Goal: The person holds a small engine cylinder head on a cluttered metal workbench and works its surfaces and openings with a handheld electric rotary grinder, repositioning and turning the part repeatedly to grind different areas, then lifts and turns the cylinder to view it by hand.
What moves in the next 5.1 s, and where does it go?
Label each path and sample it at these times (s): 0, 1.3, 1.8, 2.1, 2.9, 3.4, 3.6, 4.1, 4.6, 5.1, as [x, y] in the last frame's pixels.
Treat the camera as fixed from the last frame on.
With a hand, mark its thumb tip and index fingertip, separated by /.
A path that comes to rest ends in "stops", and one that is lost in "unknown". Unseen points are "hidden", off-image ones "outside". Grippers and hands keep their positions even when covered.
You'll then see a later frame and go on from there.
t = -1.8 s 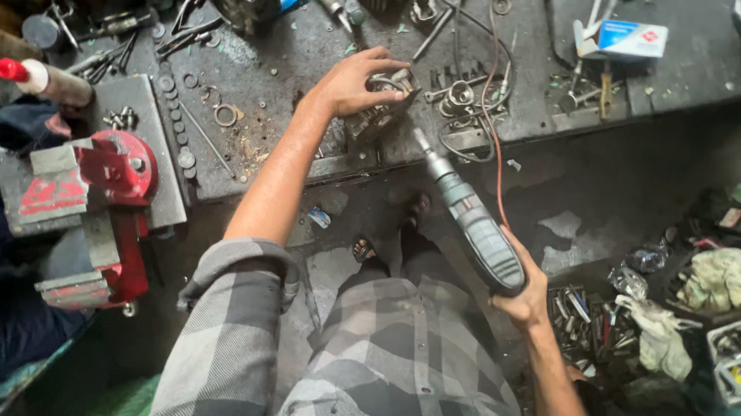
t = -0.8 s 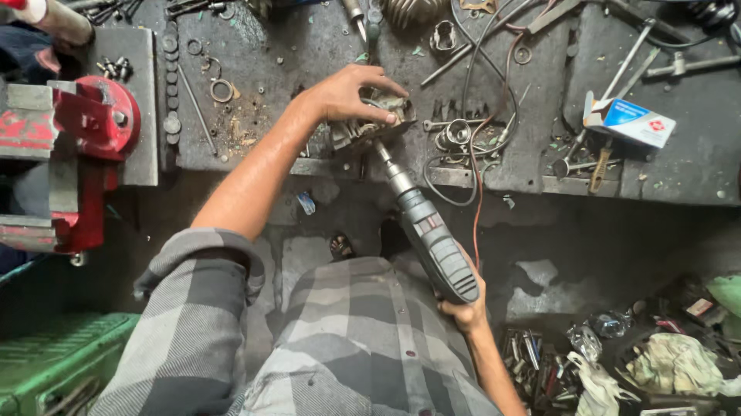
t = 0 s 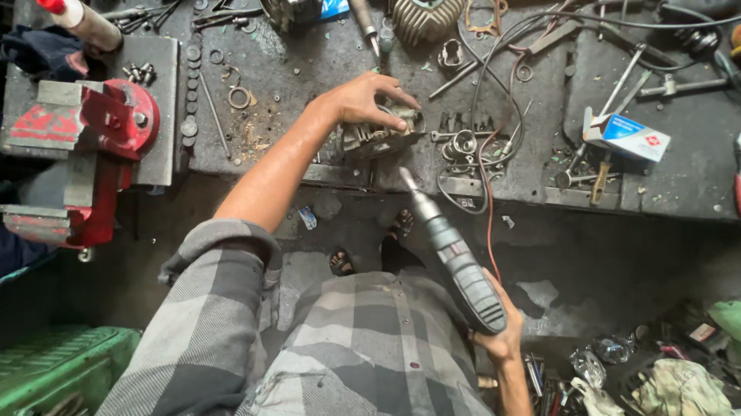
gray electric rotary grinder: [456, 261] [448, 235] [444, 227] [449, 226] [431, 234] [430, 235] [432, 234] [426, 235] [431, 231] [439, 226]
left hand: [401, 131]/[414, 106] [399, 126]/[408, 98] [390, 130]/[403, 104] [390, 131]/[404, 103] [392, 130]/[404, 103] [394, 126]/[402, 100] [393, 126]/[401, 99] [395, 122]/[403, 97] [408, 109]/[405, 89] [425, 106]/[412, 91]
right hand: [459, 321]/[475, 266] [459, 308]/[452, 274] [460, 304]/[451, 283] [468, 304]/[453, 276] [449, 288]/[456, 242] [445, 303]/[446, 253] [441, 305]/[437, 282] [436, 298]/[448, 249] [440, 300]/[445, 254] [446, 302]/[444, 281]

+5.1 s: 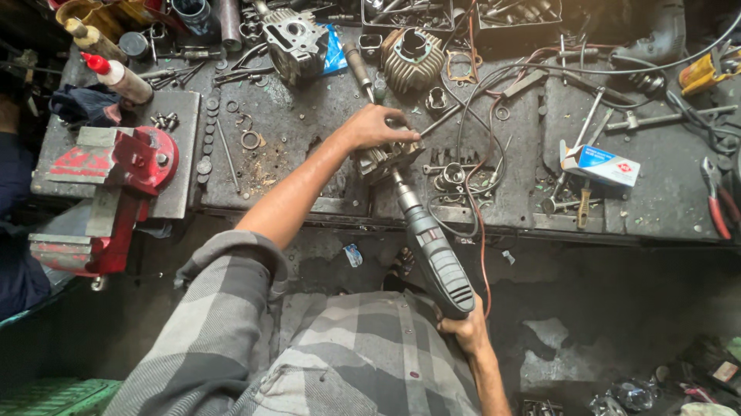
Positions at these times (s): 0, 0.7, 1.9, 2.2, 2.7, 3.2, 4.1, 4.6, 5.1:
gray electric rotary grinder: [434, 250] [424, 251] [438, 248] [465, 232] [441, 244] [431, 254] [444, 250] [445, 250] [433, 257]
left hand: [414, 140]/[403, 130] [417, 141]/[404, 130] [406, 143]/[398, 128] [405, 141]/[399, 127] [403, 143]/[397, 126] [402, 146]/[398, 128] [392, 150]/[391, 129] stops
right hand: [445, 324]/[442, 303] [438, 322]/[447, 264] [473, 322]/[469, 262] [491, 310]/[476, 289] [471, 311]/[470, 250] [446, 306]/[454, 262] [457, 319]/[456, 304] [456, 321]/[454, 306] [456, 330]/[450, 303]

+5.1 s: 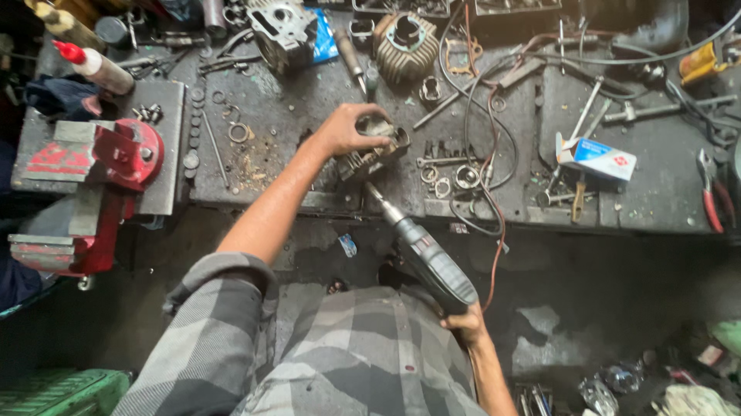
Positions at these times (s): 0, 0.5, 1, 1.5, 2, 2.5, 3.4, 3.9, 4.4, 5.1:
gray electric rotary grinder: [426, 252] [438, 246] [435, 247] [437, 243] [414, 256] [404, 256] [482, 280] [497, 240] [513, 227] [501, 235]
left hand: [386, 143]/[384, 121] [379, 152]/[381, 124] [379, 155]/[383, 128] [378, 155]/[382, 128] [381, 153]/[384, 128] [386, 146]/[388, 124] [365, 171]/[350, 126] [397, 175]/[386, 122] [352, 142]/[335, 114] [322, 122]/[346, 116]
right hand: [449, 324]/[443, 298] [452, 322]/[446, 304] [458, 319]/[452, 304] [455, 321]/[446, 304] [428, 309]/[433, 266] [417, 313]/[427, 263] [481, 360]/[477, 327] [518, 340]/[513, 311] [542, 312]/[529, 279] [573, 295]/[548, 256]

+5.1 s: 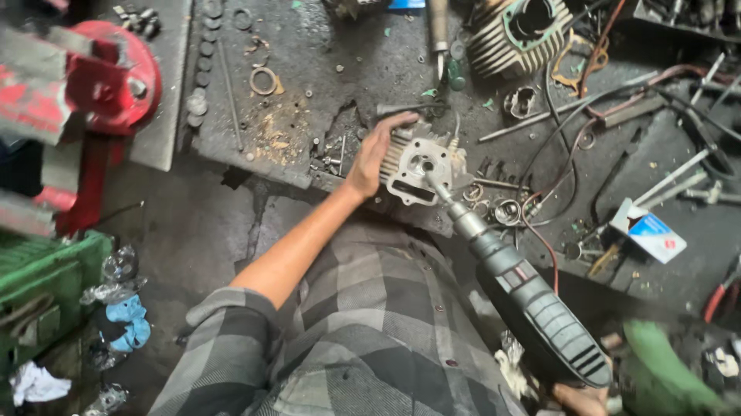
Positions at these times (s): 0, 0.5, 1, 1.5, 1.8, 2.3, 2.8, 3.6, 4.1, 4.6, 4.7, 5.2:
gray electric rotary grinder: [521, 289] [540, 250] [509, 139] [460, 146] [545, 210] [536, 262] [568, 291] [529, 268] [491, 284] [577, 211] [596, 168] [491, 262]
small finned engine cylinder head: [419, 169] [404, 151] [402, 160] [417, 178] [429, 173] [429, 173] [422, 167] [434, 152] [438, 157] [439, 166] [439, 167] [434, 169]
left hand: [382, 131]/[410, 116] [374, 105]/[428, 100] [376, 103]/[430, 110] [413, 125]/[437, 122] [424, 133]/[447, 128] [418, 126]/[446, 124] [383, 142]/[404, 121] [448, 153]/[456, 120] [446, 154]/[453, 123] [447, 151]/[454, 124] [446, 149]/[454, 125] [441, 151]/[448, 130]
right hand: [564, 381]/[557, 333] [612, 343]/[606, 272] [590, 171]/[532, 122] [578, 158]/[553, 130] [654, 246]/[552, 156] [593, 356]/[582, 252] [582, 399]/[565, 342] [577, 366]/[578, 291] [512, 343]/[535, 289] [649, 290]/[614, 244] [682, 228]/[644, 193] [574, 303]/[531, 216]

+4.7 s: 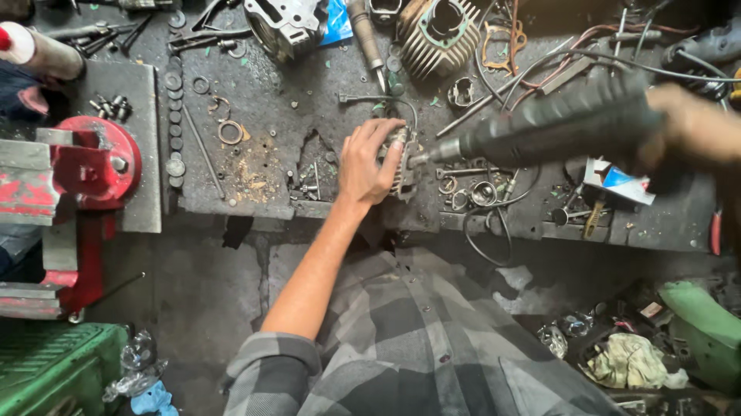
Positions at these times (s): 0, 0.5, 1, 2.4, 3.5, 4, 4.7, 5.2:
gray electric rotary grinder: [542, 129] [456, 228] [510, 218] [549, 156] [514, 218] [484, 114] [517, 211] [477, 114]
right hand: [634, 160]/[590, 139] [536, 241]/[479, 177] [581, 286]/[553, 208] [621, 192]/[593, 164] [583, 278]/[555, 201] [594, 146]/[556, 114] [587, 269]/[555, 204] [599, 134]/[562, 110]

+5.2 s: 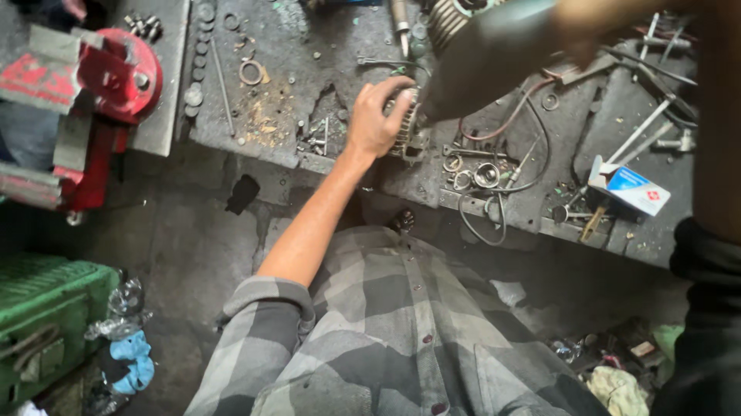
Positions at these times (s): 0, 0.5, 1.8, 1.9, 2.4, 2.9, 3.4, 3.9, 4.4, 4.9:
gray electric rotary grinder: [489, 60] [481, 210] [506, 222] [508, 221] [523, 215] [501, 175] [514, 150] [535, 165] [525, 166] [538, 161]
right hand: [605, 84]/[573, 66] [532, 273]/[516, 191] [554, 295]/[551, 231] [564, 291]/[560, 226] [580, 288]/[577, 211] [579, 222]/[527, 140] [572, 186]/[540, 124] [582, 212]/[556, 129] [596, 178]/[555, 132] [614, 182]/[577, 129]

